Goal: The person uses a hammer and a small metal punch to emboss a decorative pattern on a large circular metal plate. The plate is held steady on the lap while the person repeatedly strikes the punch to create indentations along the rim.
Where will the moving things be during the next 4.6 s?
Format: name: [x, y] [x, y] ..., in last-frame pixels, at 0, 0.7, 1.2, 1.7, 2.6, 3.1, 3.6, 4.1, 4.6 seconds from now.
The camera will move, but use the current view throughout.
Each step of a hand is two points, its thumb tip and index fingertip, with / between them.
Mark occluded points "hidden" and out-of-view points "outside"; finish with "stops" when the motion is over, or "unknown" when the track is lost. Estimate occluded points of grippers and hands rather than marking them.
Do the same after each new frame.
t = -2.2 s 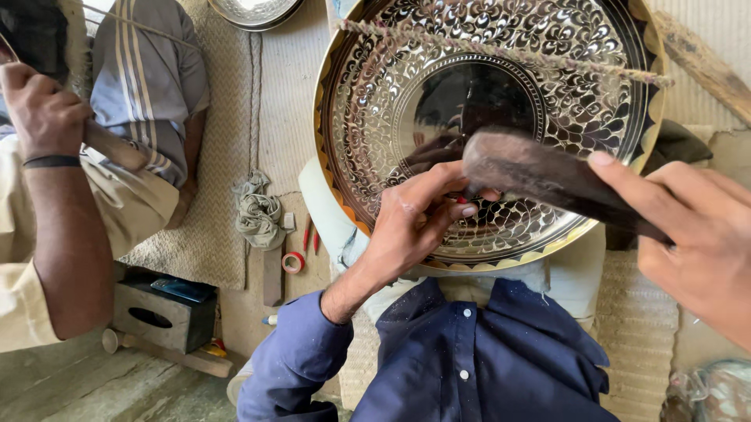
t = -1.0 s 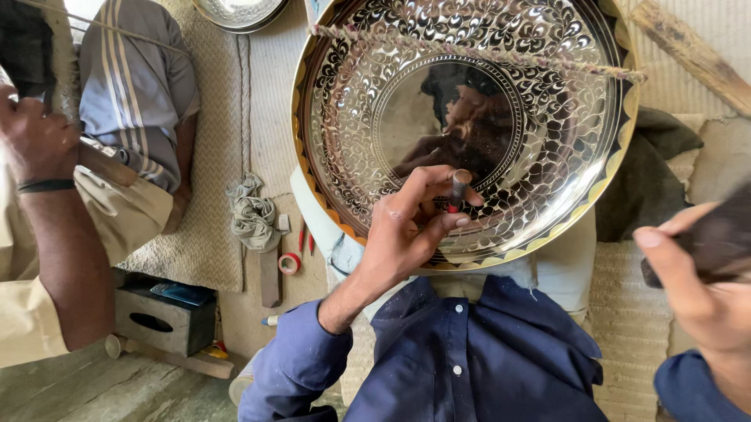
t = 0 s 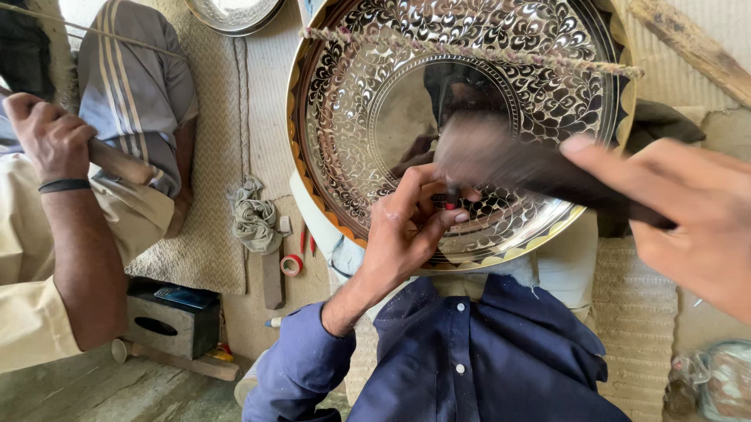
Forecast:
dark wooden mallet: [554, 173] [561, 147] [576, 134] [559, 163] [704, 224] [686, 283] [705, 360] [617, 275] [636, 253]
metal punch with red band: [451, 199] [455, 193] [458, 193] [459, 192] [395, 172] [482, 243] [482, 267] [489, 254] [491, 250]
left hand: [460, 210]/[452, 174] [457, 209]/[456, 169] [456, 207]/[460, 167] [456, 208]/[462, 166] [409, 191]/[393, 149] [471, 264]/[527, 230] [465, 279]/[525, 262] [473, 277]/[529, 242] [479, 271]/[534, 238]
right hand: [635, 213]/[619, 165] [623, 208]/[592, 113] [633, 205]/[581, 133] [636, 205]/[601, 126] [604, 241]/[644, 225] [597, 310]/[644, 292] [619, 324]/[734, 316] [599, 306]/[651, 274] [612, 292]/[654, 256]

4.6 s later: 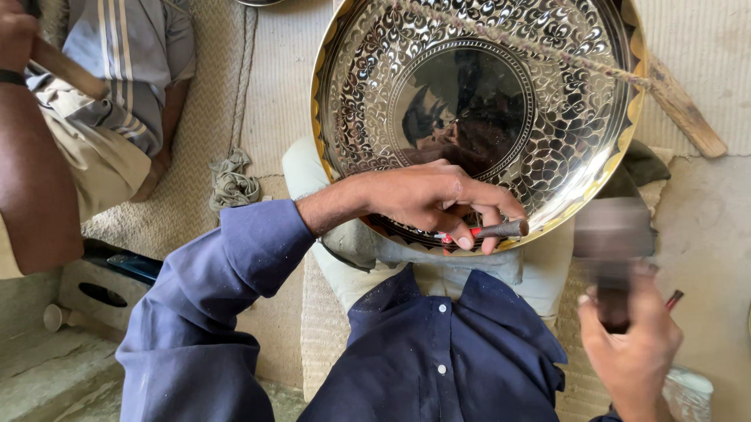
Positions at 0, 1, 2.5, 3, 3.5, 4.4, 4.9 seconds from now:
dark wooden mallet: [613, 260] [659, 247] [626, 242] [673, 319] [681, 258] [560, 212] [594, 208]
metal punch with red band: [489, 231] [490, 230] [487, 198] [490, 222] [494, 212] stops
left hand: [474, 252]/[533, 223] [472, 246]/[528, 220] [472, 226]/[515, 180] [465, 236]/[521, 208] [478, 235]/[522, 193] [469, 219]/[525, 188] [476, 231]/[524, 192]
right hand: [586, 297]/[630, 263] [591, 286]/[667, 227] [550, 274]/[609, 252] [608, 295]/[721, 286] [596, 271]/[639, 255] [601, 261]/[609, 206] [593, 260]/[640, 202]

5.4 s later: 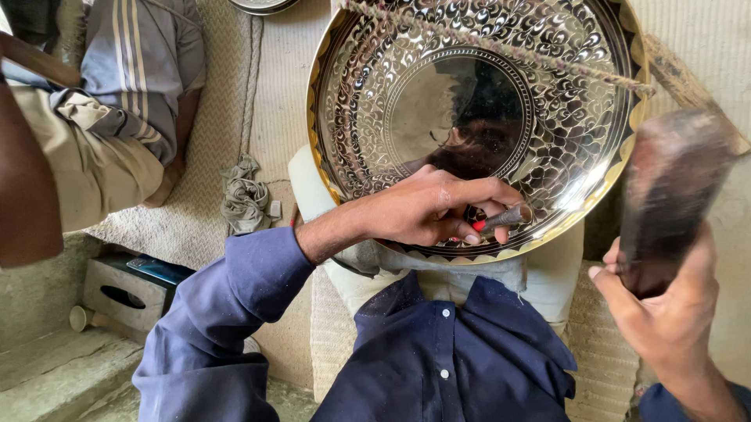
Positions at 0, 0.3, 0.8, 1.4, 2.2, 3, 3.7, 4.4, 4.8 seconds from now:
dark wooden mallet: [667, 202] [648, 235] [579, 214] [577, 194] [563, 192] [560, 196] [574, 165] [559, 173] [554, 176]
metal punch with red band: [495, 220] [488, 200] [491, 211] [491, 204] [490, 203] [489, 204] [484, 194] stops
left hand: [469, 232]/[519, 205] [471, 226]/[498, 177] [475, 231]/[508, 192] [482, 226]/[510, 179] [474, 220]/[515, 171] [476, 220]/[512, 178] [476, 212]/[500, 167] stops
right hand: [595, 261]/[652, 210] [563, 262]/[642, 233] [591, 270]/[625, 250] [602, 253]/[638, 192] [621, 239]/[616, 179] [609, 248]/[609, 183] [597, 228]/[637, 163] [612, 226]/[617, 152] [622, 220]/[605, 149]

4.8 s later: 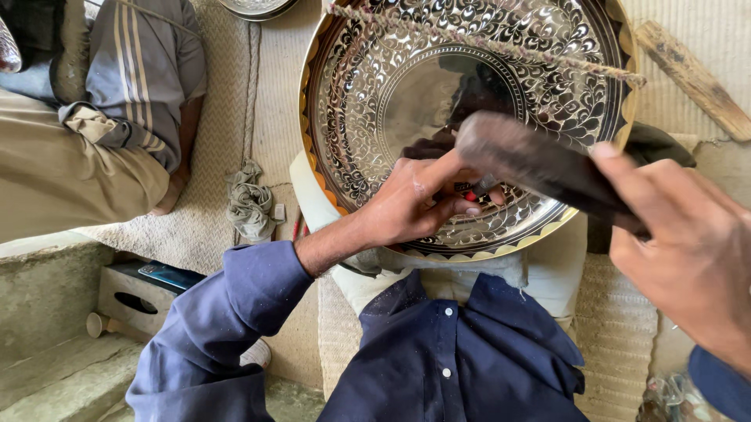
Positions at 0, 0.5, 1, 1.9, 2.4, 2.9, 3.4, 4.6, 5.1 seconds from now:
dark wooden mallet: [552, 170] [616, 145] [561, 166] [675, 162] [608, 124] [552, 162] [580, 163] [581, 178] [718, 242]
metal punch with red band: [479, 190] [483, 187] [484, 189] [476, 182] [475, 177] [473, 181] [481, 184] [482, 189] [387, 117]
left hand: [472, 206]/[494, 163] [473, 203]/[493, 163] [471, 207]/[489, 163] [466, 199]/[484, 157] [473, 196]/[486, 155] [471, 197]/[489, 161] [468, 196]/[490, 157] [477, 198]/[502, 164] [402, 130]/[394, 100]
right hand: [626, 212]/[602, 140] [605, 221]/[643, 123] [627, 224]/[618, 155] [611, 214]/[626, 208] [607, 208]/[655, 116] [630, 208]/[596, 135] [630, 204]/[639, 135] [630, 224]/[636, 153] [611, 246]/[694, 216]

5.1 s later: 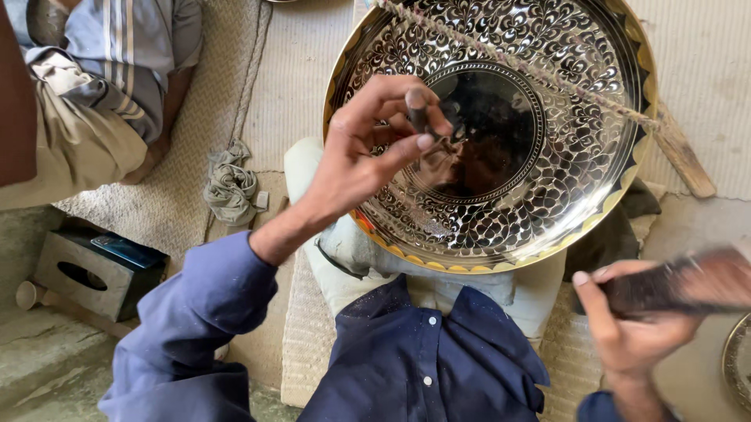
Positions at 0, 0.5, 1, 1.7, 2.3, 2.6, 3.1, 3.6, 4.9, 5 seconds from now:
dark wooden mallet: [681, 285] [653, 270] [658, 291] [682, 296] [666, 256] [589, 260] [656, 259] [620, 258] [661, 265] [669, 266]
metal punch with red band: [419, 120] [478, 175] [498, 231] [496, 243] [497, 244] [496, 243] [495, 245] [497, 244] [499, 222] [502, 227]
left hand: [430, 136]/[431, 104] [476, 207]/[490, 154] [483, 258]/[530, 214] [478, 266]/[537, 228] [480, 267]/[538, 229] [480, 265]/[535, 230] [478, 265]/[537, 229] [481, 263]/[538, 233] [488, 252]/[527, 200] [487, 255]/[532, 208]
right hand: [588, 276]/[663, 260] [552, 299]/[604, 266] [557, 312]/[613, 297] [592, 301]/[639, 293] [593, 296]/[654, 258] [613, 300]/[629, 256] [601, 295]/[635, 266] [619, 301]/[664, 254] [563, 294]/[615, 266] [571, 289]/[614, 278]

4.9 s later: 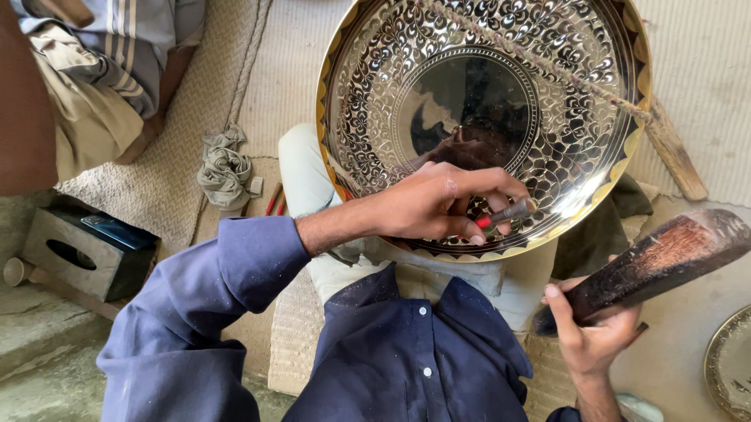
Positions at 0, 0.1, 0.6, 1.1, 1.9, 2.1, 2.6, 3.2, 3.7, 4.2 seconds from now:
dark wooden mallet: [651, 267] [660, 269] [592, 235] [667, 224] [677, 228] [672, 232] [593, 234] [696, 283] [657, 196] [612, 216]
left hand: [487, 247]/[530, 196] [485, 249]/[535, 204] [484, 242]/[534, 203] [478, 239]/[532, 208] [478, 239]/[529, 207] [474, 237]/[530, 207] [481, 231]/[533, 203] [490, 236]/[530, 196] stops
right hand: [554, 292]/[607, 267] [563, 288]/[606, 278] [585, 287]/[632, 253] [595, 279]/[678, 213] [605, 283]/[675, 217] [607, 283]/[670, 224] [630, 283]/[642, 235] [633, 269]/[683, 250] [602, 256]/[670, 187] [618, 257]/[660, 200]

